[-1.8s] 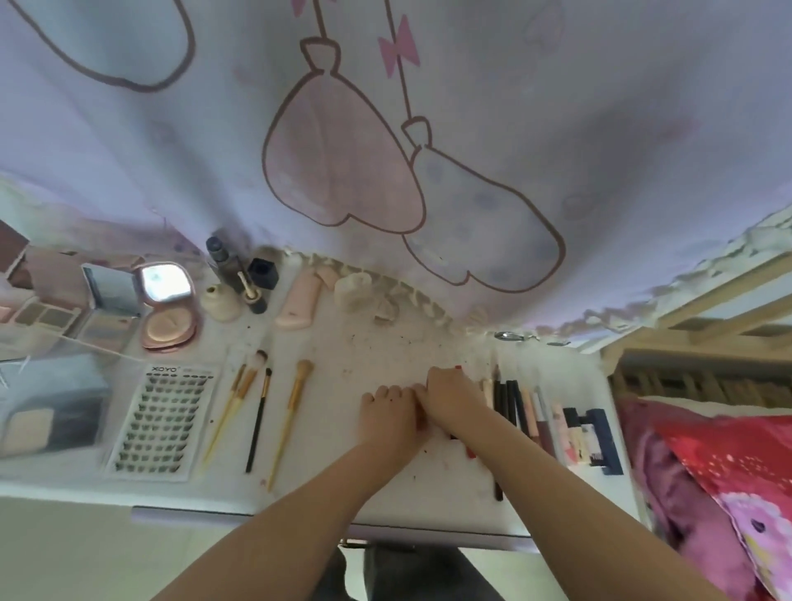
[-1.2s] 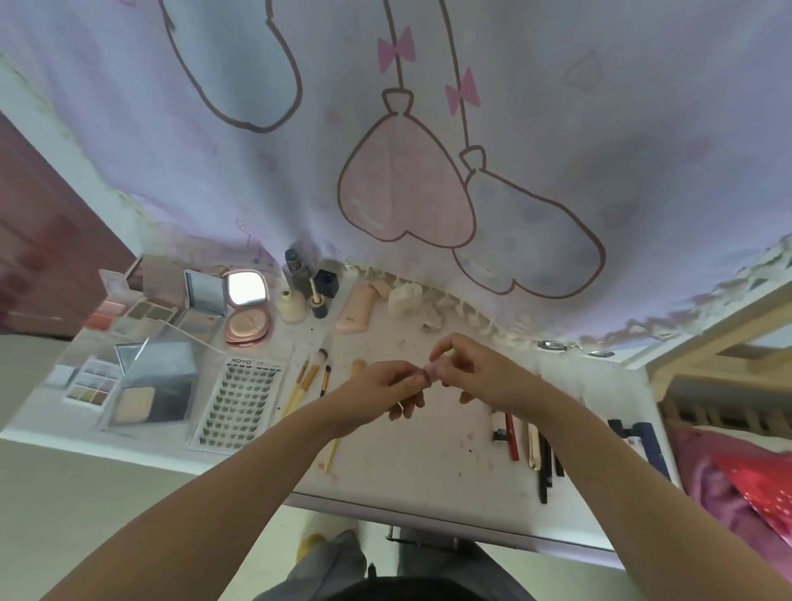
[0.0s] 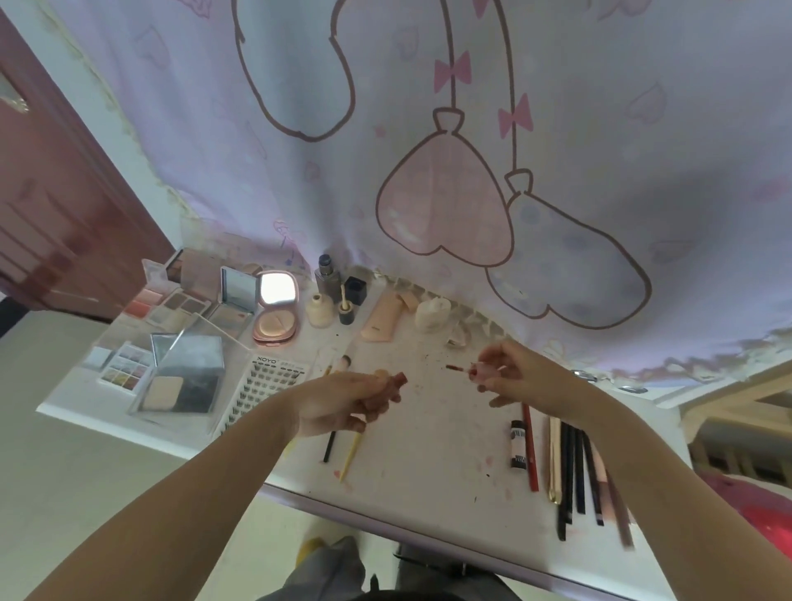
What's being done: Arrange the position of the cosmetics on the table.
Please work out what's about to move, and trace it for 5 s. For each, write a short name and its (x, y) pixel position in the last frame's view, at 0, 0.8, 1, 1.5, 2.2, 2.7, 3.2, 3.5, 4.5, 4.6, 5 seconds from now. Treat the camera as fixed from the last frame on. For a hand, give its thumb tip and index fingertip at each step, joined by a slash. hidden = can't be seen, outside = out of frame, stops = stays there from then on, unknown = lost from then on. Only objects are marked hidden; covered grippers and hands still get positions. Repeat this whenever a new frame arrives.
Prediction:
small pink lip tint bottle: (394, 383) (419, 352) stops
pink lip tint applicator cap: (471, 371) (438, 356) stops
white and black lip tint bottle: (517, 447) (517, 447) (517, 447) (511, 441) (462, 404) (434, 401) (402, 427) (389, 396) (401, 384) stops
black lip tint applicator cap: (517, 425) (517, 425) (517, 425) (515, 426) (481, 399) (454, 399) (446, 415) (480, 385) (419, 386) stops
red eyeliner pen: (530, 449) (530, 449) (530, 449) (530, 449) (530, 449) (530, 449) (530, 449) (530, 449) (530, 449) (530, 449) (514, 452)
left hand: (392, 380)/(399, 405) (420, 355)/(414, 348) (416, 358)/(406, 335) (521, 433)/(501, 422) (474, 398)/(471, 407) (444, 401)/(441, 398) (413, 414)/(414, 440) (396, 401)/(398, 397) (394, 385)/(383, 375) (411, 405)/(403, 401) (513, 423)/(496, 421)
right hand: (475, 380)/(472, 360) (435, 360)/(440, 359) (438, 372)/(450, 343) (527, 418)/(521, 420) (477, 393)/(476, 394) (451, 386)/(457, 404) (445, 420)/(444, 410) (483, 394)/(471, 379) (467, 394)/(462, 379) (512, 391)/(507, 386) (516, 399)/(519, 413)

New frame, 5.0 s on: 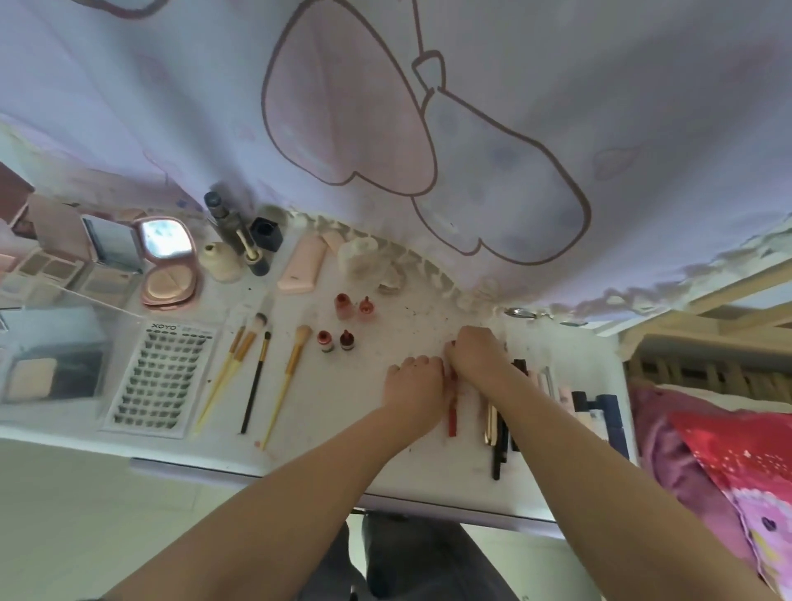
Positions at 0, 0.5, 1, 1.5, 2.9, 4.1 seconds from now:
red eyeliner pen: (452, 399) (380, 431) (310, 406) (300, 394) (290, 405) (290, 405)
red pen cap: hidden (446, 322) (359, 390) (330, 389) (309, 390) (309, 390)
gold mascara tube: (491, 421) (491, 421) (491, 421) (491, 421) (437, 380) (379, 401)
left hand: (451, 370)/(435, 368) (396, 407)/(380, 432) (317, 397)/(306, 407) (311, 381)/(298, 391) (428, 378)/(433, 402) (379, 389)/(378, 425)
right hand: (455, 343)/(458, 358) (448, 308)/(441, 330) (363, 393)/(359, 389) (325, 377)/(343, 387) (438, 342)/(448, 363) (405, 381)/(408, 394)

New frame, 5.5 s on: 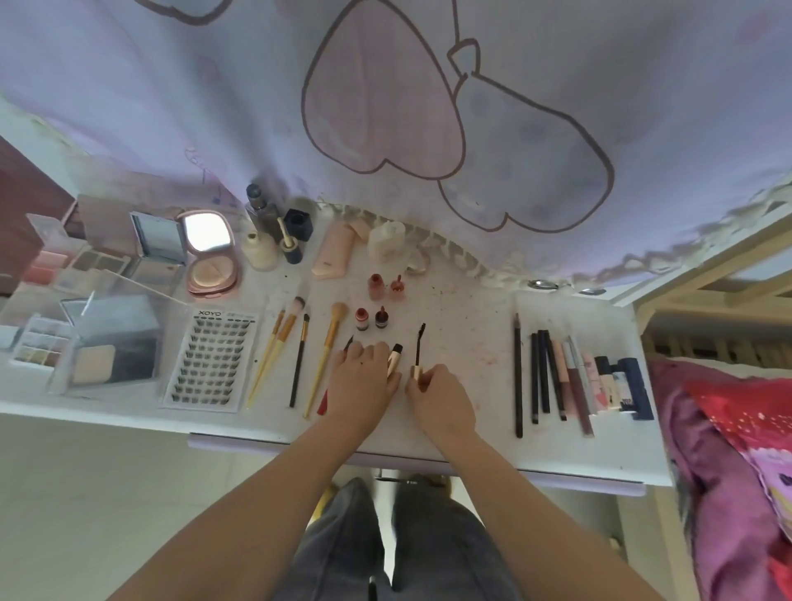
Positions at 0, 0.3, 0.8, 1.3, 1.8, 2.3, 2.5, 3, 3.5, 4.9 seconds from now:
gold mascara tube: (391, 364) (381, 355) (359, 361) stops
mascara wand with gold handle: (417, 369) (390, 366) (406, 365) stops
long black eyebrow pencil: (519, 377) (519, 377) (517, 380) (492, 377) (451, 441) (421, 381) (407, 376) (417, 330) (429, 360) (429, 360)
clear pencil cap: hidden hidden hidden hidden (520, 299) (454, 364) (435, 361) (426, 361) (417, 360) hidden
slim black makeup pen: (535, 378) (535, 378) (535, 378) (535, 378) (535, 378) (535, 378) (535, 378) (535, 378) (529, 358) (425, 343)
left hand: (399, 362)/(381, 350) (377, 374)/(365, 370) (496, 358)/(481, 354) (490, 355)/(473, 358) (462, 411)/(445, 427) (418, 352)/(407, 350) (405, 352)/(395, 349) (450, 353)/(436, 353) (522, 366)/(504, 356) (411, 367)/(419, 355)
right hand: (412, 372)/(423, 378) (386, 366)/(405, 373) (522, 310)/(526, 321) (488, 313)/(500, 328) (514, 293)/(517, 300) (459, 358)/(457, 358) (436, 349)/(446, 355) (485, 325)/(491, 337) (536, 325)/(540, 332) (448, 357)/(454, 373)

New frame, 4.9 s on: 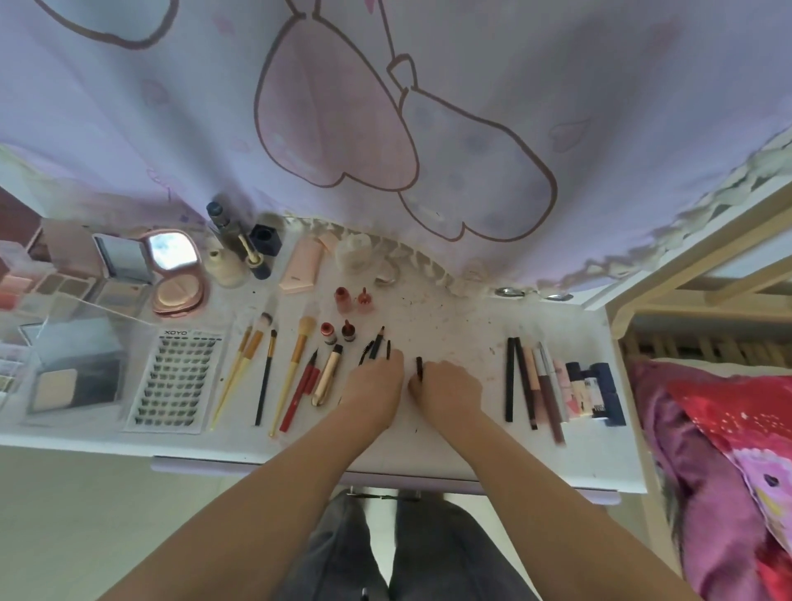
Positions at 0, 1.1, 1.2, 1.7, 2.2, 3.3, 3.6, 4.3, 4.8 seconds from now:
slim black makeup pen: (387, 357) (407, 374) stops
black makeup pen: (510, 379) (491, 352) (473, 352) (443, 375) (427, 355) (438, 360) stops
black pen cap: hidden hidden hidden (471, 357) (442, 368) hidden hidden (450, 382) (450, 382)
thin black eyeliner pen: (525, 383) (525, 383) (525, 383) hidden hidden (486, 351) (471, 371) (413, 389) (479, 359)
black pen cap: hidden hidden hidden hidden hidden hidden hidden (551, 342) (476, 365)
left hand: (381, 379)/(390, 367) (474, 356)/(461, 354) (457, 356)/(444, 356) (440, 370)/(427, 379) (419, 365)/(409, 355) (466, 358)/(458, 357) (456, 366)/(445, 367) (397, 383)/(402, 400) (458, 364)/(445, 360)
right hand: (418, 368)/(426, 384) (477, 323)/(489, 343) (461, 326)/(474, 343) (476, 366)/(469, 364) (433, 359)/(445, 372) (476, 322)/(490, 341) (471, 344)/(481, 361) (559, 336)/(558, 347) (488, 365)/(494, 362)

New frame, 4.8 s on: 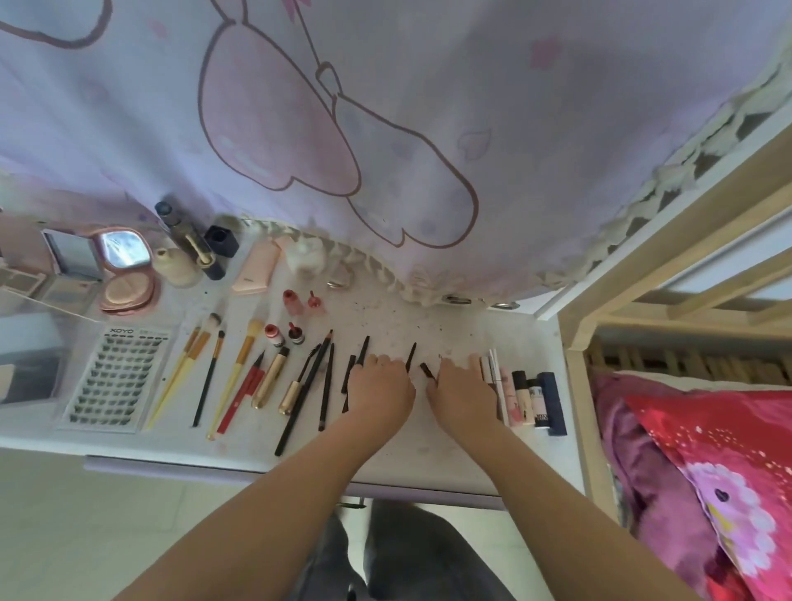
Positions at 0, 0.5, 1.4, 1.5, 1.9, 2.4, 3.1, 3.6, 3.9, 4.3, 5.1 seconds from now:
thin black eyeliner pen: (408, 363) (372, 357) (372, 364) stops
black pen cap: (427, 372) (388, 378) stops
peach lip gloss tube: (476, 367) (476, 367) (454, 352) (447, 360) (419, 387) (421, 407) (490, 381) (423, 370) (401, 368) stops
lip gloss wand with dusty pink handle: hidden hidden hidden hidden hidden (382, 433) (442, 389) (397, 367) (383, 356) (396, 365) (396, 365)
dark red lip gloss tube: (496, 399) (496, 399) (496, 399) (496, 399) (496, 399) (496, 399) (496, 399) (496, 399) (496, 399) (496, 399) (439, 366)
lip gloss wand with white handle: (486, 369) (486, 369) (486, 369) (486, 369) (486, 369) (486, 369) (486, 369) (486, 369) (486, 369) (476, 364) (454, 351)
left hand: (403, 370)/(393, 366) (375, 374)/(366, 369) (437, 364)/(431, 371) (428, 368)/(425, 373) (403, 385)/(405, 396) (392, 381)/(396, 402) (431, 377)/(429, 389) (396, 374)/(386, 367) (391, 371)/(382, 366) (479, 386)/(463, 376) (440, 363)/(436, 370)
right hand: (433, 372)/(442, 369) (397, 367)/(404, 383) (456, 330)/(459, 351) (447, 335)/(451, 357) (434, 351)/(430, 360) (434, 371)/(430, 383) (478, 389)/(473, 382) (419, 370)/(425, 389) (400, 371)/(415, 377) (484, 348)/(490, 353) (443, 328)/(461, 349)

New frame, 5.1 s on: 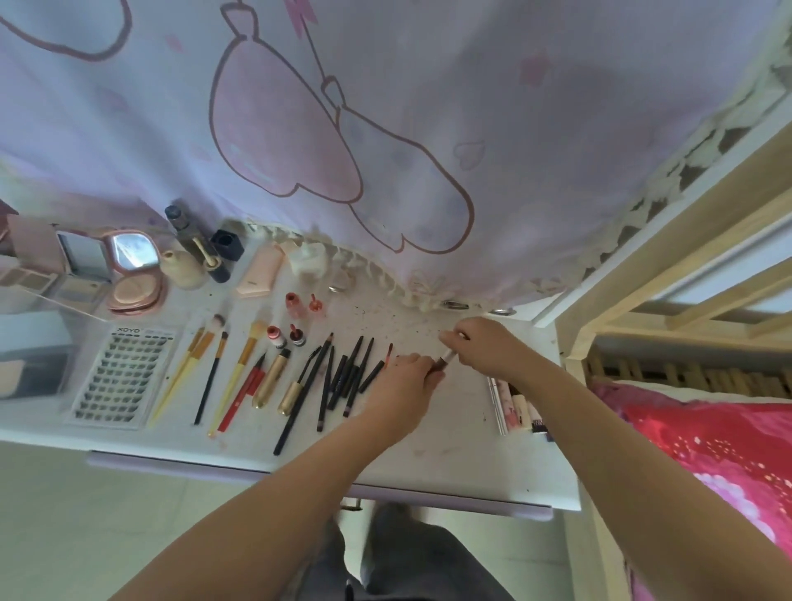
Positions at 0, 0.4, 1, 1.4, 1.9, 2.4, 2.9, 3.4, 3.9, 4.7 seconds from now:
dark red lip gloss tube: (434, 368) (417, 386) (403, 415) (392, 411) (434, 397) (410, 369) (419, 358) stops
lip gloss wand with white handle: (450, 354) (440, 374) (459, 381) (505, 380) (472, 400) (420, 396) (422, 353) stops
slim white and silver makeup pen: (497, 405) (497, 405) (497, 405) (497, 405) (497, 405) (497, 405) (497, 405) (470, 347) (456, 354) (470, 369)
left hand: (437, 366)/(433, 374) (421, 384)/(416, 392) (428, 378)/(436, 414) (405, 388)/(412, 415) (432, 376)/(421, 371) (411, 367)/(392, 358) (472, 386)/(457, 376) (456, 362)/(448, 367) (443, 345)/(430, 378) (450, 353)/(441, 382)
right hand: (440, 332)/(457, 353) (434, 348)/(447, 373) (456, 375)/(458, 375) (513, 381)/(497, 380) (473, 409)/(463, 406) (415, 395)/(423, 404) (476, 338)/(499, 347) (465, 319)/(472, 347) (453, 326)/(461, 342) (467, 338)/(464, 352)

